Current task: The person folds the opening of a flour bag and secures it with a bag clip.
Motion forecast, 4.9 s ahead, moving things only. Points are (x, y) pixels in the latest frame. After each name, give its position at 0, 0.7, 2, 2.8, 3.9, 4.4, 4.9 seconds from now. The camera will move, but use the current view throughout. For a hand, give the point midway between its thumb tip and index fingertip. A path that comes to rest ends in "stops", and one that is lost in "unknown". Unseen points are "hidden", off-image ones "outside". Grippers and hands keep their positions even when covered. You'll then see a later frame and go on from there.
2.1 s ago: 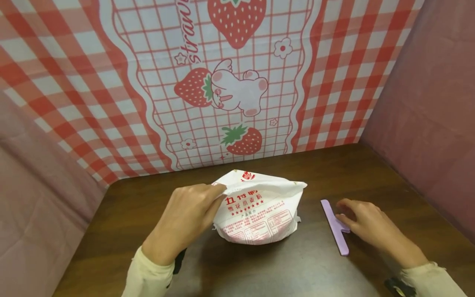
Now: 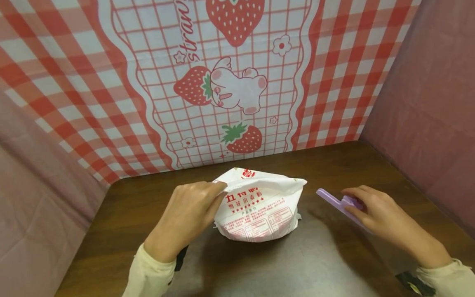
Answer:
purple bag clip: (346, 207) (340, 191) (315, 169) (279, 173) (246, 162) (235, 171) (236, 183)
right hand: (346, 200) (344, 193) (326, 174) (294, 173) (270, 166) (265, 176) (260, 186)

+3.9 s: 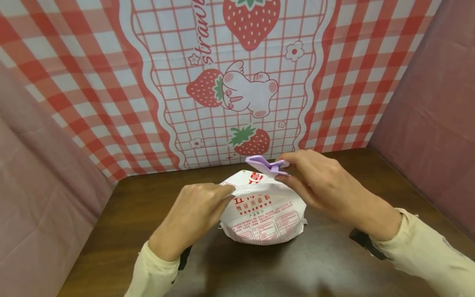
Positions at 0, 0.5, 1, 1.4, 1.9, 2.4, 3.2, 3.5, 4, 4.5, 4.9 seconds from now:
purple bag clip: (269, 167) (267, 175) (265, 188) (267, 187) (268, 190) (266, 191) (266, 191) (266, 192) (273, 193) stops
right hand: (284, 170) (281, 180) (276, 190) (274, 187) (277, 189) (280, 192) (285, 192) stops

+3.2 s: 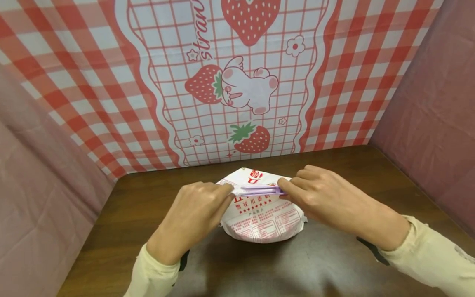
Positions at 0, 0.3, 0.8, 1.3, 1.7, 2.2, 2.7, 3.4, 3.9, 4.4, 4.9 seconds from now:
white flour bag with red print: (261, 207) (262, 207) (265, 208) (264, 208) (266, 208) (264, 207) (261, 204) (258, 195) (255, 187) (259, 196) hidden
purple bag clip: (266, 189) (266, 190) (273, 191) (274, 189) (274, 189) (275, 181) (274, 174) (277, 166) (279, 159) (279, 167) (283, 187)
left hand: (233, 197) (237, 193) (239, 193) (238, 191) (239, 190) (238, 187) (228, 175) (221, 164) (226, 172) (242, 208) unknown
right hand: (285, 191) (284, 191) (283, 193) (287, 190) (286, 191) (286, 184) (285, 176) (288, 166) (292, 160) (292, 167) unknown

